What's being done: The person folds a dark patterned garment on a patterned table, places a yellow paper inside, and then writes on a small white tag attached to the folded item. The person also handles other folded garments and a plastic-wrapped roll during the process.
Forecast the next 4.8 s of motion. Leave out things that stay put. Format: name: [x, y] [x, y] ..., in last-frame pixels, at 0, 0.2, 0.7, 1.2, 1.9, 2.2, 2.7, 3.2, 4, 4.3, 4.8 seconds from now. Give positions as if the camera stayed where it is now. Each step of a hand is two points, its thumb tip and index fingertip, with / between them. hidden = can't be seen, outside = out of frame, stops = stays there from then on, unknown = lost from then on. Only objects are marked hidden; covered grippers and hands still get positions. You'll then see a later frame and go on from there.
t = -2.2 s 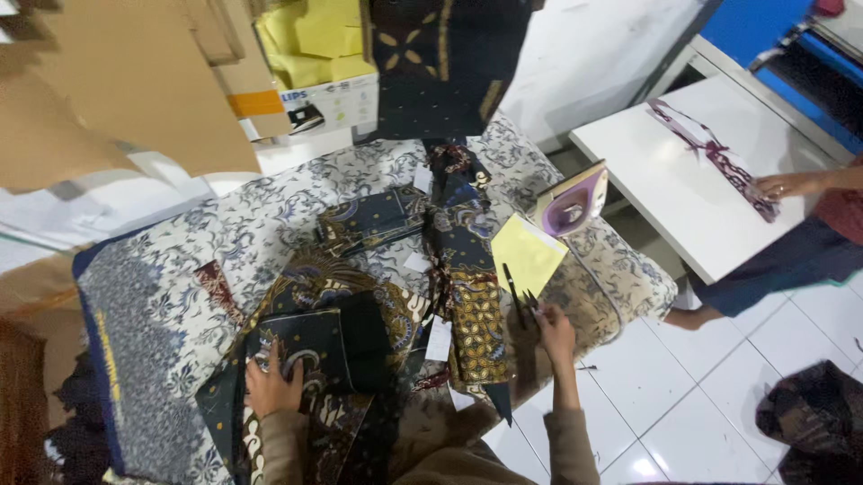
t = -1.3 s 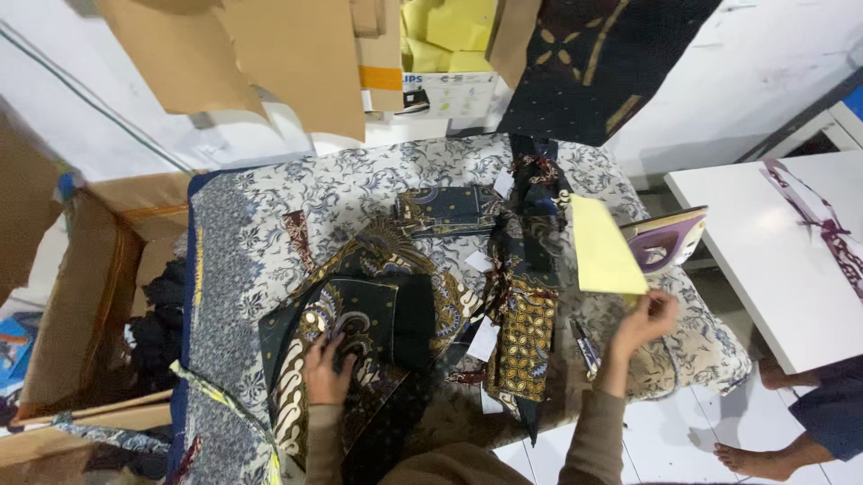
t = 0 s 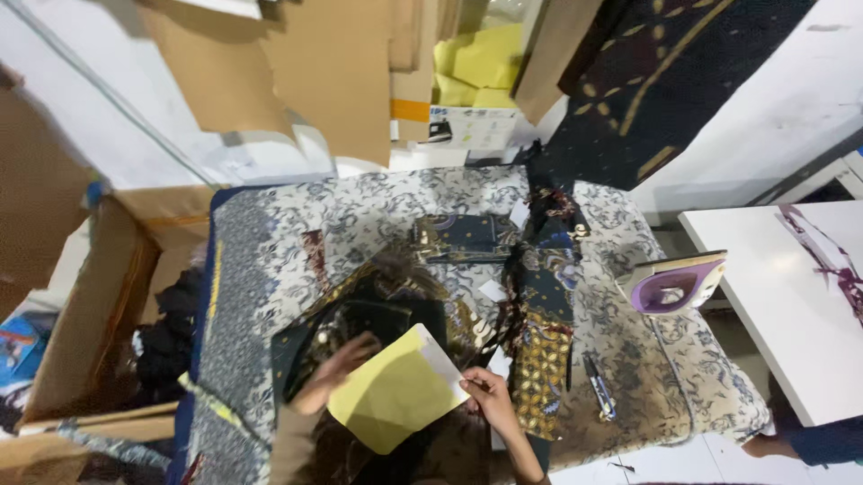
yellow sticker sheet: [398, 391] [397, 416] outside outside outside [359, 484] [350, 482] [352, 474] [352, 451] [357, 439] [353, 435]
left hand: [351, 369]/[365, 336] [376, 406]/[387, 378] [371, 458]/[372, 437] [372, 448]/[365, 452] [354, 441]/[354, 442] [363, 436]/[356, 439] [351, 441]/[351, 426] [349, 433]/[349, 418] [340, 416]/[346, 411] [341, 406]/[349, 396] [342, 400]/[346, 394]
right hand: [463, 383]/[463, 383] [452, 398]/[451, 397] [379, 447]/[379, 434] [375, 457]/[379, 458] [361, 445]/[370, 444] [365, 447]/[374, 446] [363, 435]/[372, 434] [361, 434]/[361, 427] [366, 410]/[362, 412] [396, 315]/[394, 316] [399, 324]/[403, 319]

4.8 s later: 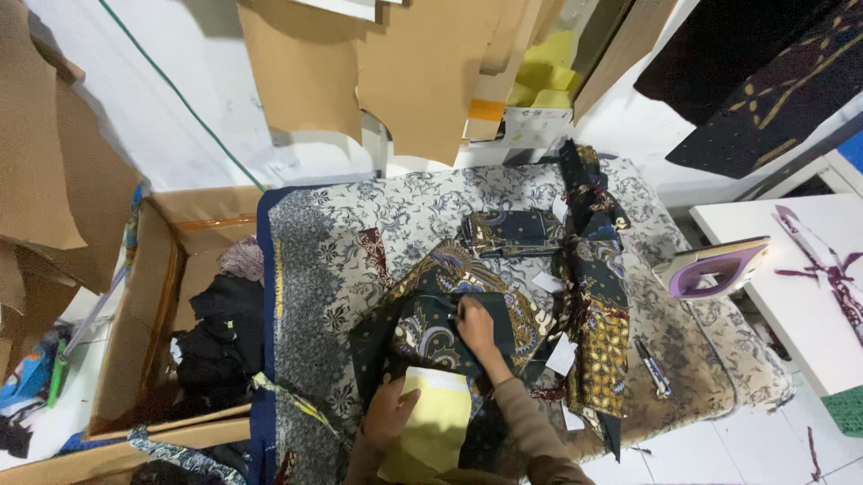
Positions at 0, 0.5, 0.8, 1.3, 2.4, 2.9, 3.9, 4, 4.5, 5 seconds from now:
yellow sticker sheet: [429, 423] [429, 427] [430, 434] [430, 438] [426, 442] [418, 435] [419, 434] [420, 434] [425, 446] [428, 445]
left hand: [419, 389]/[418, 384] [414, 403]/[417, 395] [416, 402]/[419, 395] [415, 387]/[412, 406] [421, 401]/[416, 391] [406, 402]/[398, 399] [405, 404]/[399, 395] [406, 404]/[401, 395] [418, 408]/[418, 410] [419, 410]/[415, 402]
right hand: [456, 315]/[461, 310] [459, 342]/[456, 333] [431, 391]/[432, 387] [432, 397]/[435, 396] [428, 408]/[425, 400] [454, 325]/[453, 324] [428, 369]/[428, 353] [427, 370]/[426, 366] [431, 409]/[433, 404] [428, 411]/[433, 407]

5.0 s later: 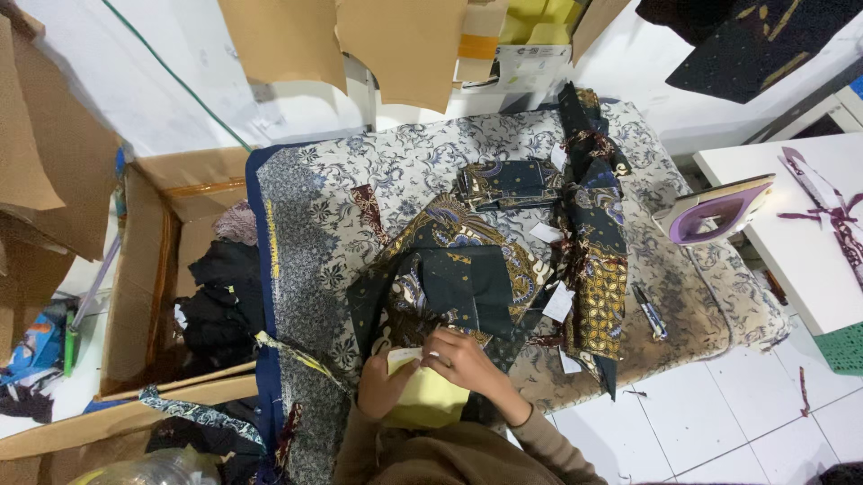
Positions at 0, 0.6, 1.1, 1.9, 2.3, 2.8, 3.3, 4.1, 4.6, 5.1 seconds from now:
yellow sticker sheet: [426, 393] [422, 397] [428, 393] [433, 396] [434, 397] [435, 400] [433, 396] [433, 343] [428, 328] [404, 332]
left hand: [417, 361]/[413, 354] [418, 364]/[412, 356] [413, 359]/[414, 355] [403, 355]/[412, 360] [401, 353]/[409, 355] [404, 355]/[412, 357] [402, 354]/[410, 354] [445, 370]/[454, 358] [440, 369]/[440, 350] [434, 362]/[425, 344]
right hand: [425, 362]/[430, 358] [429, 361]/[434, 360] [432, 360]/[436, 355] [430, 360]/[433, 358] [430, 366]/[433, 354] [430, 367]/[429, 356] [429, 363]/[429, 350] [461, 325]/[498, 295] [455, 326]/[493, 306] [444, 328]/[478, 300]

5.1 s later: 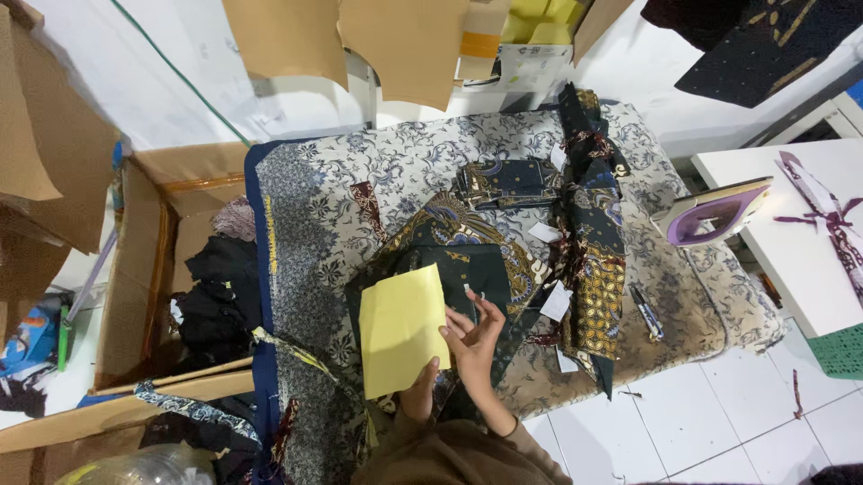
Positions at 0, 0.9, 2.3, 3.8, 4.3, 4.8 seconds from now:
yellow sticker sheet: [403, 330] [402, 325] [365, 330] stops
left hand: [433, 360]/[424, 342] [422, 354]/[417, 334] [381, 351]/[384, 338] [380, 354]/[388, 352] [383, 368]/[386, 339] [378, 349]/[381, 356]
right hand: [443, 326]/[478, 299] [444, 326]/[473, 299] [436, 292]/[439, 287] [457, 269]/[452, 258] [445, 264]/[452, 258] [450, 255]/[456, 250]

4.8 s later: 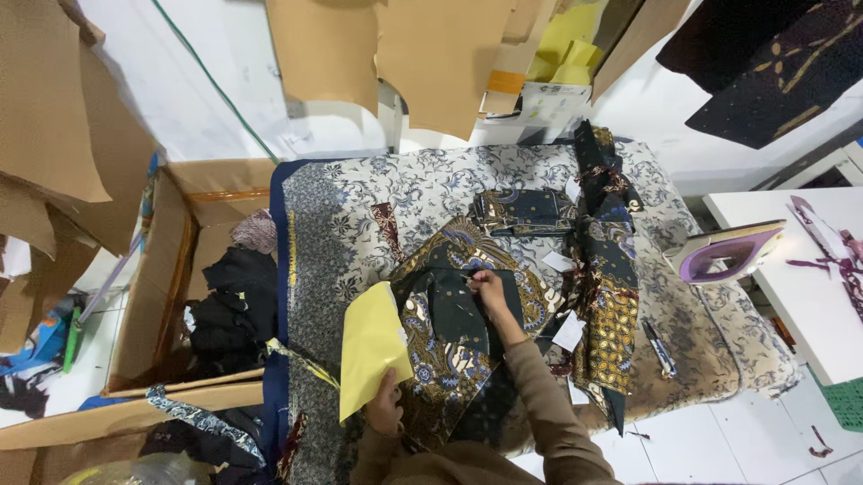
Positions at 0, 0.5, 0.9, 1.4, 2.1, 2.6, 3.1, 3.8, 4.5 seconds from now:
yellow sticker sheet: [372, 349] [370, 350] [375, 351] [376, 350] [374, 350] [373, 350] [374, 353] [401, 352] [387, 352]
small white sticker: hidden hidden hidden hidden hidden hidden hidden [445, 355] [459, 312]
left hand: [389, 365]/[391, 373] [385, 369]/[388, 361] [389, 370]/[395, 368] [389, 372]/[395, 364] [397, 377]/[391, 355] [389, 370]/[386, 364] [390, 365]/[389, 356] [423, 383]/[424, 370] [413, 374]/[413, 361]
right hand: [464, 276]/[471, 271] [463, 282]/[471, 276] [462, 282]/[471, 275] [465, 279]/[471, 274] [473, 275]/[472, 273] [473, 284]/[471, 275] [441, 329]/[442, 322] [445, 353]/[441, 346] [461, 315]/[462, 313]

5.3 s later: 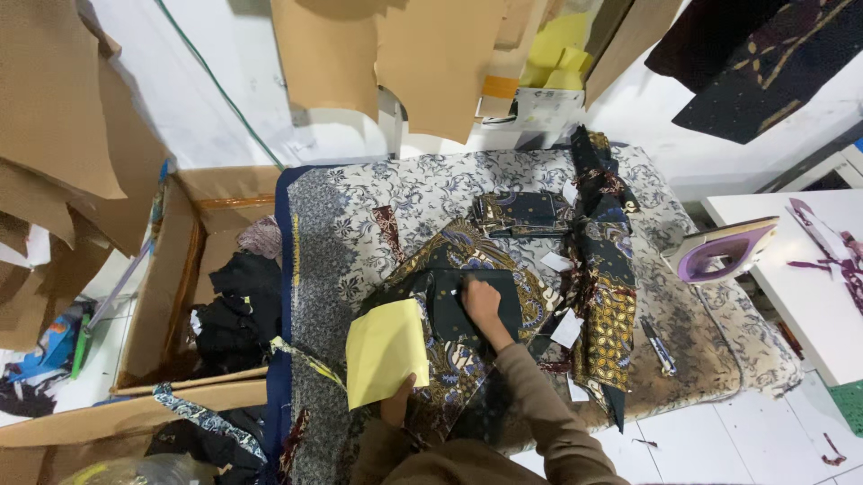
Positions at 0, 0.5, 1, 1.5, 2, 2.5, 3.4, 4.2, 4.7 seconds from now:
small white sticker: [469, 315] [473, 317] hidden hidden hidden [460, 297] [460, 297] [460, 294] hidden
right hand: [466, 287]/[472, 287] [455, 312]/[452, 310] [461, 293]/[469, 280] [459, 287]/[461, 276] [464, 296]/[468, 293] [462, 297]/[468, 296] [461, 298]/[469, 296] [478, 289]/[482, 272] [462, 302]/[460, 279]

